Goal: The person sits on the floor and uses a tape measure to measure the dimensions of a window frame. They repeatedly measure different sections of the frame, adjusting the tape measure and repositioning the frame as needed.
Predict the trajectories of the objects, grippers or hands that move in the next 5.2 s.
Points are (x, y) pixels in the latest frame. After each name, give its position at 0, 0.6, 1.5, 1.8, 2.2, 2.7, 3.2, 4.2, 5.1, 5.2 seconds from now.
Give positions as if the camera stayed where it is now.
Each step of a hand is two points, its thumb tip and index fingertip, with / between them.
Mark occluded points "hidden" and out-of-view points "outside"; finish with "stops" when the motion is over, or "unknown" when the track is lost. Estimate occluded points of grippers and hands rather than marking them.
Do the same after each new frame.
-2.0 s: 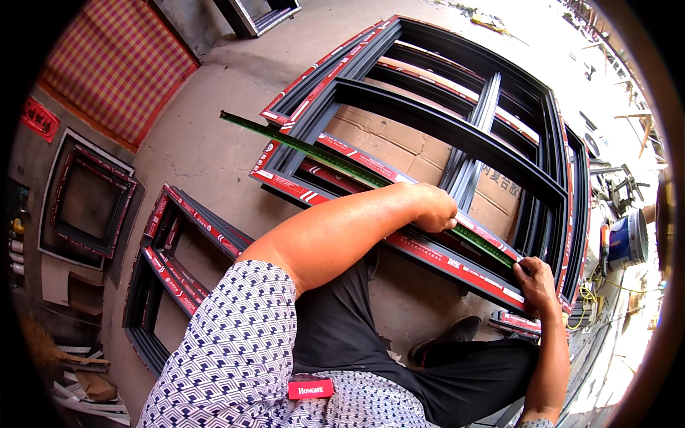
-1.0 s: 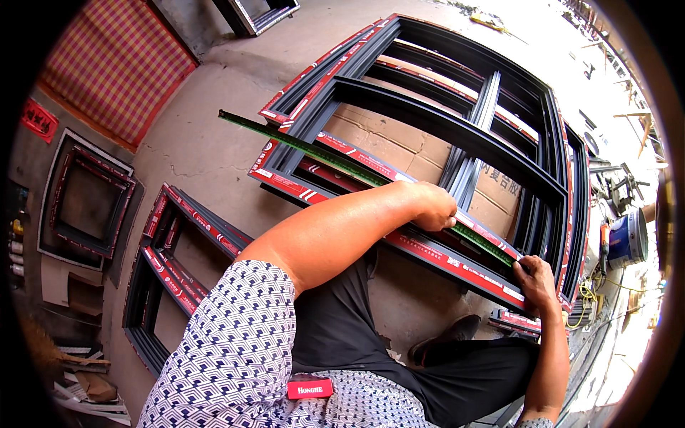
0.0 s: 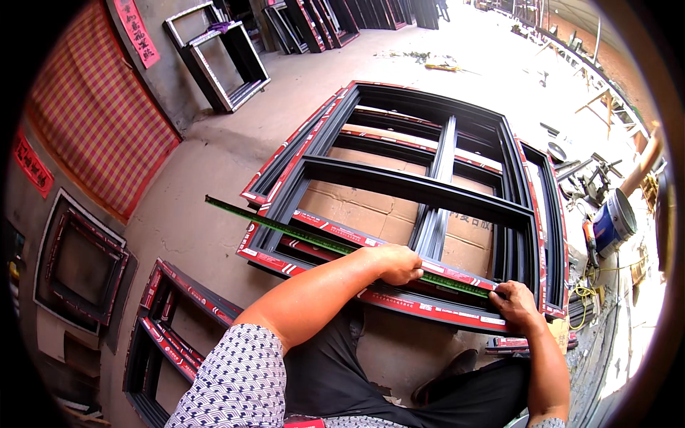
green tape measure: (349, 251) (343, 251) (344, 251) (343, 250) (343, 251) (342, 251) (342, 252) (342, 250) (349, 244) (358, 231)
left hand: (420, 275)/(410, 272) (416, 275)/(407, 271) (416, 275)/(406, 271) (417, 275)/(408, 271) (417, 274)/(407, 271) (416, 275)/(407, 270) (416, 274)/(405, 272) (416, 275)/(406, 271) (427, 271)/(416, 267) (435, 262)/(425, 255)

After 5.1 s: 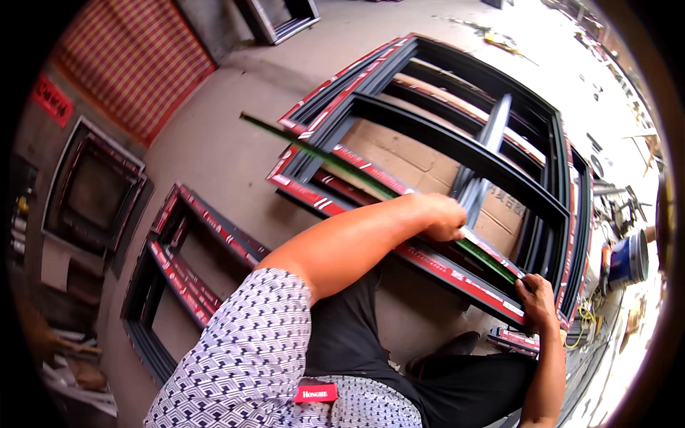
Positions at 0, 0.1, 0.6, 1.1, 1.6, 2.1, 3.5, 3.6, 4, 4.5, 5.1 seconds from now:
green tape measure: (385, 192) (396, 180) (431, 160) (462, 149) (467, 149) (457, 145) (461, 143) (462, 143) (453, 139) (459, 117) (477, 107)
left hand: (461, 239)/(450, 231) (472, 231)/(462, 221) (486, 234)/(489, 221) (513, 264)/(524, 243) (512, 270)/(521, 255) (508, 272)/(517, 256) (515, 265)/(520, 253) (516, 264)/(520, 252) (516, 251)/(521, 238) (230, 264)/(227, 262) (215, 337)/(222, 343)
right hand: (518, 283)/(522, 284) (525, 280)/(530, 286) (533, 273)/(533, 280) (537, 273)/(536, 283) (541, 274)/(537, 280) (540, 272)/(536, 280) (540, 273)/(538, 282) (541, 273)/(539, 282) (541, 270)/(540, 280) (546, 264)/(547, 274) (526, 221)/(530, 229)

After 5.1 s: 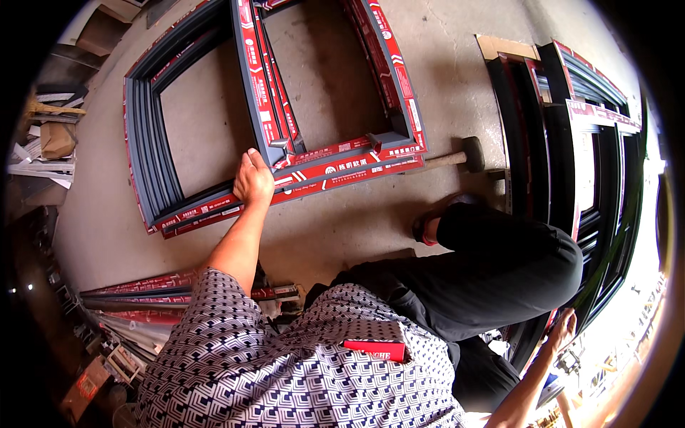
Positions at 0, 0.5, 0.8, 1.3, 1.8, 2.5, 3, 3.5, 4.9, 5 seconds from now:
green tape measure: (626, 227) (621, 135) (612, 128) (614, 108) (626, 171) (624, 190) (621, 198) hidden hidden hidden
left hand: (253, 149)/(252, 157) (277, 149)/(254, 142) (276, 146)/(251, 141) (276, 146)/(254, 146) (278, 168)/(272, 169) (317, 164)/(312, 163) (322, 212)/(317, 206) (259, 177)/(258, 174) (259, 184)/(257, 179) (259, 184)/(258, 178)
right hand: (572, 308)/(565, 310) (583, 266)/(576, 268) (584, 248)/(576, 251) (587, 237)/(579, 240) (591, 249)/(584, 248) (595, 254)/(590, 255) (593, 256)/(588, 258) (594, 265)/(588, 265) (595, 276)/(588, 277) (596, 276)/(589, 277)

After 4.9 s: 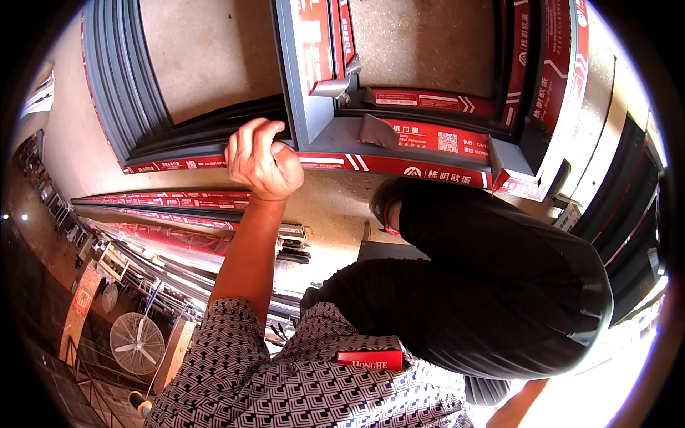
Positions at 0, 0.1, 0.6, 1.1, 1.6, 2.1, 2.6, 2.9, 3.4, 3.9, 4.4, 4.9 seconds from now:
green tape measure: hidden hidden hidden hidden (639, 311) (631, 306) (627, 309) (652, 285) hidden hidden hidden hidden
left hand: (281, 138)/(278, 122) (281, 138)/(279, 121) (283, 140)/(281, 121) (279, 143)/(278, 125) (267, 139)/(266, 121) (261, 141)/(259, 122) (271, 142)/(266, 124) (274, 143)/(270, 127) (277, 143)/(273, 126) (280, 145)/(276, 127) stops
right hand: (573, 340)/(568, 332) (574, 341)/(569, 332) (575, 341)/(570, 332) (563, 343)/(563, 334) (553, 347)/(550, 338) (556, 340)/(553, 330) (559, 338)/(560, 328) (566, 333)/(564, 325) (566, 326)/(562, 322) (566, 327)/(563, 323) (568, 323)/(565, 320) (571, 322)/(568, 317)

